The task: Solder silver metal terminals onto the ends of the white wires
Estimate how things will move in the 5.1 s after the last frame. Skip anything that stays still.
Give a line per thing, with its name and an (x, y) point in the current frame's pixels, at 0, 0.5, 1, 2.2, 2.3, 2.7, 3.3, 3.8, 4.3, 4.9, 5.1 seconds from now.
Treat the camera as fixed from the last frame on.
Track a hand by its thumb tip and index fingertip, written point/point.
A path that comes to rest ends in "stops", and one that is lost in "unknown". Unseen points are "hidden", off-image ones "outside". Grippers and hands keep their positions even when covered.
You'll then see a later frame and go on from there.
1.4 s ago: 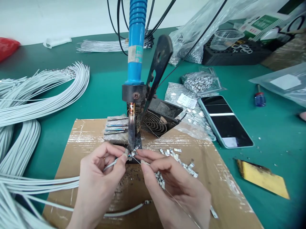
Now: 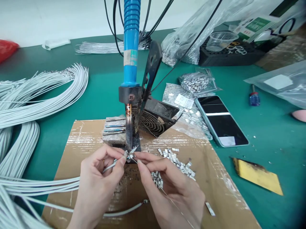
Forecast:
white wire: (110, 167) (112, 187) (114, 208) (79, 210) hidden hidden hidden hidden hidden hidden hidden
white wire: hidden hidden hidden hidden hidden (93, 174) (130, 222) (132, 203) (137, 214) stops
thin solder wire: (143, 168) (167, 190) (204, 223) (209, 214) (215, 216) (214, 213) outside (186, 227) (174, 225) (178, 226) (174, 227)
silver metal terminal: (131, 156) (135, 175) (138, 193) hidden hidden hidden hidden hidden hidden hidden hidden
silver metal terminal: hidden hidden hidden hidden hidden hidden (160, 188) (152, 206) (142, 207) (145, 205) (141, 213)
left hand: (127, 156)/(124, 162) (134, 177)/(128, 183) (136, 196)/(129, 202) (89, 211)/(86, 201) (85, 198)/(82, 188) (79, 186)/(83, 182) (143, 214)/(146, 227) (140, 201)/(136, 205) (149, 216)/(138, 216) (143, 208)/(136, 226) (139, 209)/outside

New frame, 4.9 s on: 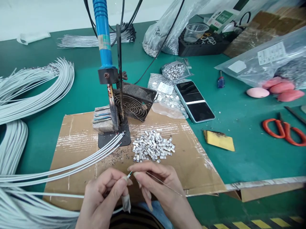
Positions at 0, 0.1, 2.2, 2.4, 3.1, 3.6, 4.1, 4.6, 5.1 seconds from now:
white wire: (126, 179) (125, 181) hidden hidden hidden (110, 187) (110, 183) (109, 184) (110, 186)
thin solder wire: (157, 179) (154, 181) (160, 188) (156, 191) (154, 189) (166, 174) (159, 176) (159, 179) (157, 179)
silver metal terminal: (132, 172) (129, 178) (133, 183) (130, 180) (130, 178) (142, 168) (134, 171) (133, 174) (131, 175)
right hand: (133, 170)/(129, 172) (128, 178)/(126, 177) (134, 182)/(131, 195) (130, 180)/(127, 188) (129, 175)/(124, 176) (140, 165)/(135, 165) (132, 167)/(131, 171) (133, 172)/(130, 170) (129, 171)/(127, 174)

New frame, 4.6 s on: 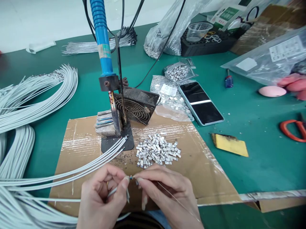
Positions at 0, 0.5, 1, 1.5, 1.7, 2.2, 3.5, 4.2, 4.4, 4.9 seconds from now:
white wire: (113, 191) (113, 194) (112, 193) (114, 193) (113, 192) (114, 192) (115, 191) (116, 188) (117, 184) (111, 168)
thin solder wire: (165, 189) (162, 188) (163, 186) (164, 185) (164, 187) (163, 185) (165, 188) (164, 187) (163, 185) (148, 164)
silver metal terminal: (137, 182) (135, 183) (137, 180) (137, 180) (136, 183) (137, 182) (135, 182) (135, 179) (137, 174) (129, 157)
left hand: (137, 179)/(126, 184) (138, 182)/(127, 187) (136, 181)/(125, 186) (136, 183)/(128, 187) (134, 182)/(127, 186) (135, 183)/(127, 187) (138, 183)/(129, 188) (138, 181)/(128, 185) (136, 176)/(129, 181) (127, 158)/(123, 165)
right hand: (137, 179)/(133, 178) (133, 179)/(131, 182) (136, 173)/(135, 178) (135, 176)/(138, 181) (135, 179)/(136, 182) (136, 177)/(137, 181) (135, 178)/(134, 177) (136, 177)/(133, 175) (145, 169)/(135, 164) (149, 158)/(150, 174)

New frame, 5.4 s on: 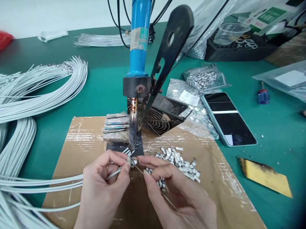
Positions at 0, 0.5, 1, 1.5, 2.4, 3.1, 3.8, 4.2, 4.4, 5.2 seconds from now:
white wire: (114, 174) (114, 172) (112, 165) (111, 164) (110, 165) (110, 166) (110, 166) stops
thin solder wire: (147, 176) (148, 174) (145, 167) stops
silver metal terminal: (135, 162) (135, 159) (133, 154) (133, 153) (132, 153) (132, 153) stops
left hand: (136, 164)/(127, 170) (135, 165)/(127, 168) (131, 156)/(126, 159) (130, 154)/(125, 158) (129, 154)/(124, 158) (129, 156)/(125, 159) (129, 154)/(125, 160) (129, 154)/(127, 160) (128, 153)/(126, 161) (126, 155)/(125, 162)
right hand: (147, 171)/(148, 186) (147, 167)/(148, 184) (145, 162)/(147, 176) (144, 161)/(146, 175) (143, 160)/(145, 174) stops

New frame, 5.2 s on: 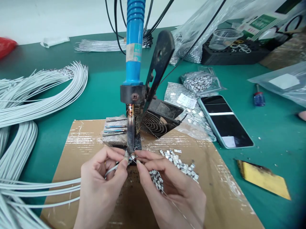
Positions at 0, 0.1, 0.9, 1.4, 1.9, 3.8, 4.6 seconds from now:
white wire: (111, 170) (111, 170) (110, 168) (111, 168) (111, 168) outside (139, 197)
thin solder wire: (142, 169) (143, 169) (142, 169) (142, 169) (141, 168) (208, 201) outside
silver metal terminal: (133, 157) (133, 157) (132, 157) (132, 157) (133, 158) outside hidden
left hand: (125, 158)/(124, 165) (125, 158)/(125, 165) (127, 158)/(125, 164) (128, 158)/(125, 163) (128, 159)/(126, 163) (112, 208)/(120, 210) (132, 205)/(134, 212)
right hand: (141, 162)/(141, 175) (141, 162)/(140, 176) (140, 163)/(140, 176) (140, 162)/(139, 175) (140, 162)/(139, 172) (214, 190)/(178, 185) (165, 192)/(163, 190)

